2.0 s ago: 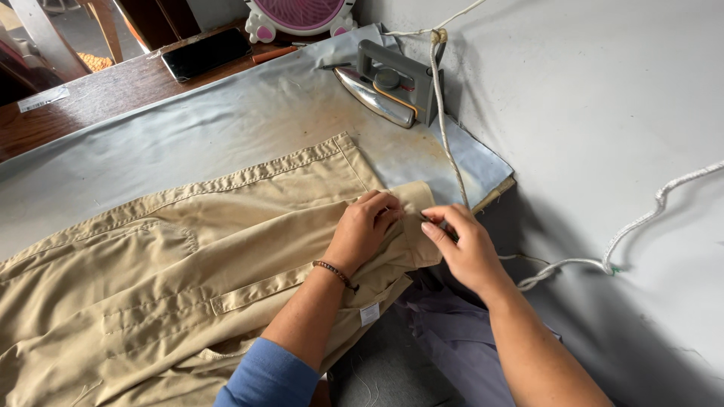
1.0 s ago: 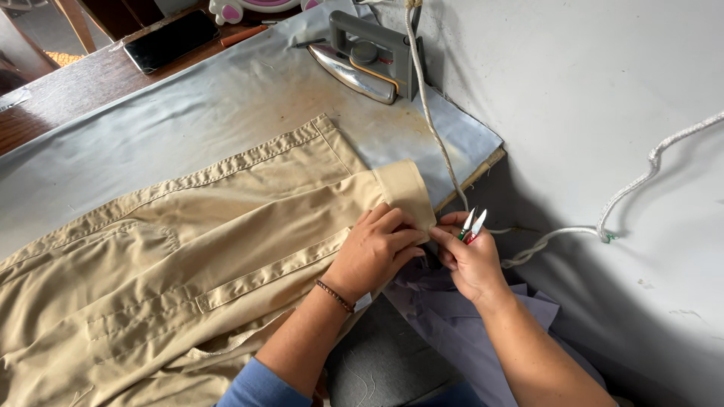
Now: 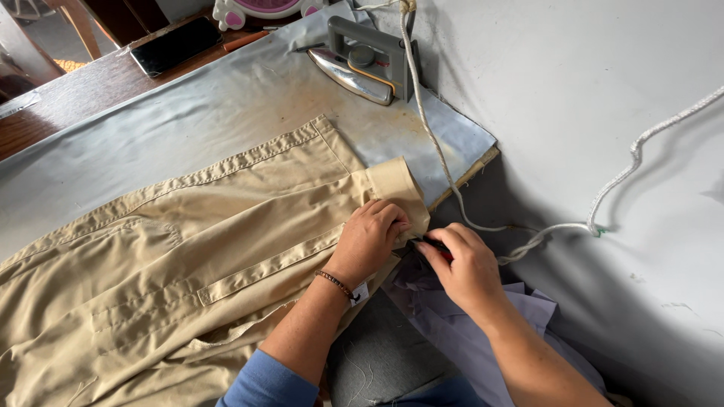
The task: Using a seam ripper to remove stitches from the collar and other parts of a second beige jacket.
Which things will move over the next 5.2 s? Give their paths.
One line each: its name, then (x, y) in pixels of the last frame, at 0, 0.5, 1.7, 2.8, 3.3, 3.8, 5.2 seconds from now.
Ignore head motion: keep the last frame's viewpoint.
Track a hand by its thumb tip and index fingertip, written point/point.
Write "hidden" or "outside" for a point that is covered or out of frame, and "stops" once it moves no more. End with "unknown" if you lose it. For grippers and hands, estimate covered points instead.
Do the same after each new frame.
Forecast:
beige jacket: (187, 280) (178, 285) (166, 301) (144, 341) (159, 344) (189, 255) (250, 203)
black and red thread snips: (437, 246) (424, 245) (455, 230) (340, 242) (334, 240) (431, 202) (494, 160)
left hand: (413, 231)/(401, 231) (410, 228)/(399, 231) (264, 296)/(256, 277) outside outside (47, 71)/(62, 70) (355, 257)/(347, 235)
right hand: (421, 251)/(428, 241) (410, 251)/(422, 247) (431, 234)/(439, 228) (353, 243)/(326, 223) (352, 241)/(321, 222) (420, 188)/(412, 176) (472, 169)/(473, 172)

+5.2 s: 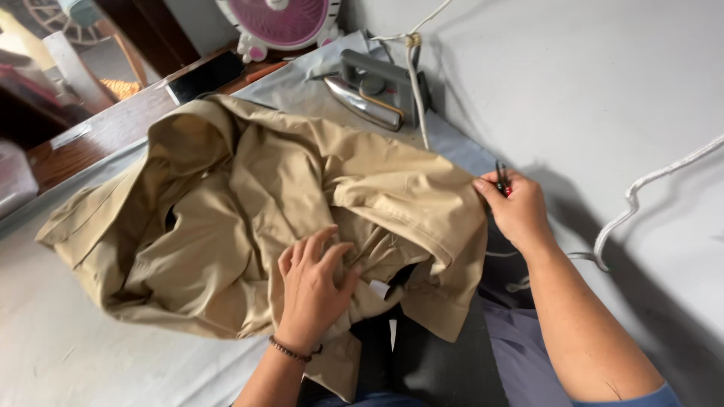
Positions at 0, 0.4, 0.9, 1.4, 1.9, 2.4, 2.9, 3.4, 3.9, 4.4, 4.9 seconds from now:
beige jacket: (266, 220) (265, 201) (260, 189) (263, 202) (257, 199) (261, 206) (261, 209) (273, 216) (281, 214) (284, 214) (276, 208)
black and red thread snips: (502, 181) (438, 188) (465, 161) (418, 190) (411, 220) (404, 247) (481, 244) (483, 288) (448, 255) (497, 256) (529, 234)
left hand: (359, 274)/(353, 253) (394, 199)/(405, 176) (334, 168)/(337, 166) (349, 218)/(342, 221) (325, 207)/(327, 216) (367, 242)/(371, 241) (366, 244)/(368, 246) (418, 351)/(424, 359) (406, 275)/(410, 262) (352, 334)/(337, 259) (287, 238)/(274, 230)
right hand: (480, 189)/(481, 191) (412, 193)/(411, 161) (442, 159)/(441, 172) (389, 197)/(392, 182) (355, 270)/(352, 261) (395, 249)/(393, 236) (453, 252)/(449, 258) (465, 290)/(465, 274) (424, 258)/(426, 266) (462, 266)/(487, 258) (508, 240)/(516, 225)

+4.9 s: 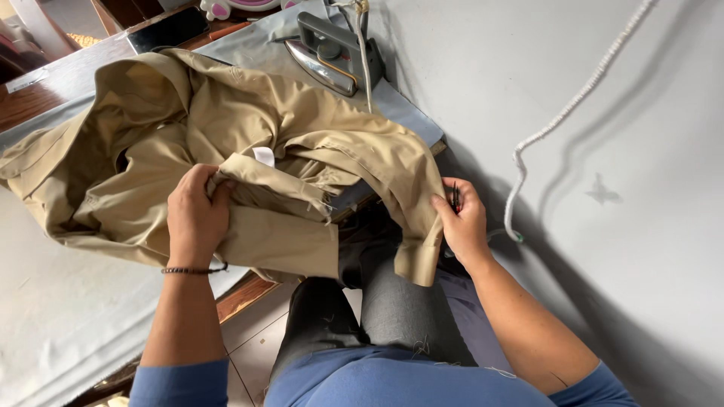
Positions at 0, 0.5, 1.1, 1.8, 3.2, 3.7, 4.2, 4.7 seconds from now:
beige jacket: (221, 158) (229, 185) (242, 207) (224, 170) (215, 194) (136, 147) (164, 82) (272, 51)
black and red thread snips: (455, 198) (473, 218) (466, 217) (421, 122) hidden (212, 83) (297, 18) outside
left hand: (233, 189)/(221, 181) (269, 245)/(268, 229) (336, 281)/(336, 258) (208, 142)/(183, 144) (160, 273)/(177, 266) (65, 243)/(150, 216) (153, 133)/(207, 116) (253, 90)/(260, 92)
right hand: (436, 202)/(446, 190) (449, 223)/(453, 216) (434, 226)/(430, 218) (401, 160)/(413, 148) (228, 188)/(232, 186) (191, 105)/(197, 114) (250, 50)/(257, 35) outside/(375, 19)

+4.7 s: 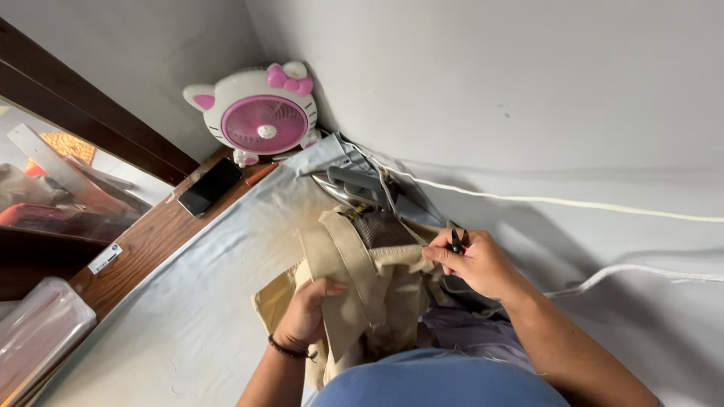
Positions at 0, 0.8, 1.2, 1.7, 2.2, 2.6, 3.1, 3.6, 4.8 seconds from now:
beige jacket: (356, 283) (369, 288) (373, 284) (372, 289) (373, 287) (371, 290) (377, 296) stops
black and red thread snips: (457, 242) (473, 282) (464, 279) (467, 279) (493, 275) (488, 272) (474, 298) (471, 301) (466, 292)
left hand: (337, 294)/(343, 294) (396, 300)/(403, 299) (396, 293)/(400, 299) (403, 301)/(413, 298) (409, 290)/(416, 277) (422, 295)/(430, 283) (442, 305)/(445, 288) (441, 305)/(436, 282) (452, 312)/(447, 291)
right hand: (427, 258)/(432, 269) (474, 296)/(469, 262) (463, 290)/(466, 270) (467, 291)/(465, 274) (465, 285)/(472, 268) (460, 282)/(463, 287) (464, 309)/(463, 295) (468, 312)/(467, 296) (472, 306)/(472, 292)

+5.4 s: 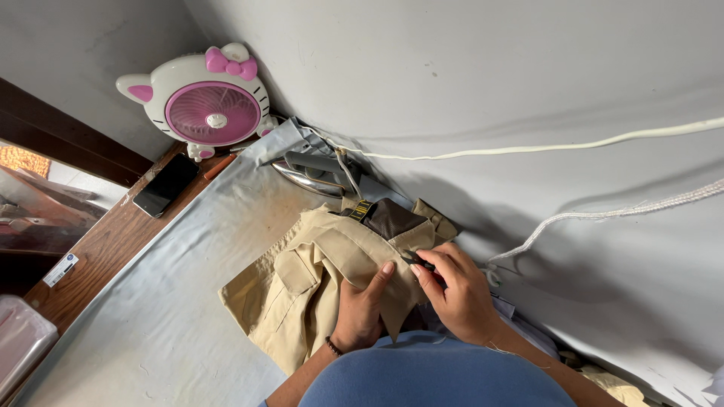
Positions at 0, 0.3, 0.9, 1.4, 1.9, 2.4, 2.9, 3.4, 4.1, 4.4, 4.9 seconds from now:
black and red thread snips: (419, 261) (419, 262) (414, 264) (422, 268) (429, 267) (427, 262) (449, 240) (469, 248) (435, 277) (442, 274) (414, 288)
left hand: (393, 269)/(397, 259) (393, 277)/(392, 261) (399, 278)/(401, 260) (398, 280)/(398, 263) (399, 282)/(402, 263) (396, 283)/(397, 266) (393, 282)/(395, 263) (391, 282)/(393, 266) (402, 292)/(405, 271) (389, 282)/(390, 264) (389, 273)/(381, 264)
right hand: (418, 272)/(421, 259) (417, 272)/(418, 260) (417, 275)/(415, 264) (415, 272)/(415, 267) (403, 278)/(414, 254) (404, 264)/(405, 267) (426, 253)/(424, 258) (447, 254)/(442, 262) (413, 288)/(418, 292) (411, 297)/(423, 286) (410, 295)/(405, 290)

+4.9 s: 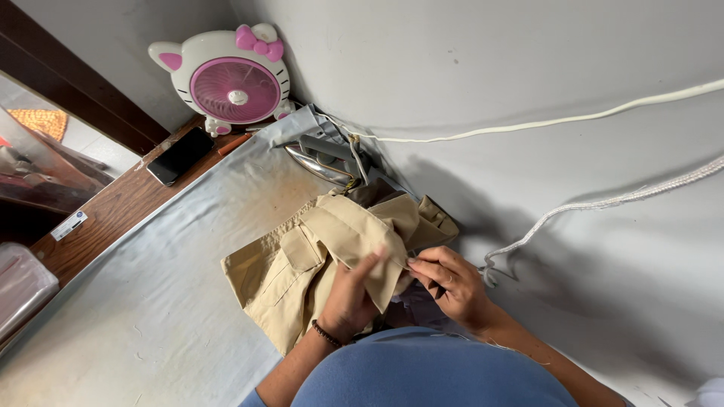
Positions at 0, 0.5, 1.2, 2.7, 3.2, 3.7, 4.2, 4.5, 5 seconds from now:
black and red thread snips: (416, 267) (444, 271) (430, 267) (415, 252) (403, 258) (408, 247) (407, 258) (393, 255) (379, 229)
left hand: (392, 254)/(385, 246) (398, 255)/(391, 248) (400, 256)/(395, 252) (386, 270)/(387, 264) (388, 271)/(388, 270) (380, 262)/(377, 256) (374, 254)/(372, 249) (375, 253)/(374, 249) (385, 270)/(376, 243)
right hand: (411, 274)/(408, 267) (436, 281)/(444, 244) (432, 276)/(434, 261) (396, 261)/(399, 267) (402, 265)/(404, 262) (392, 262)/(393, 268) (401, 267)/(398, 252) (397, 260)/(392, 254) (371, 236)/(366, 226)

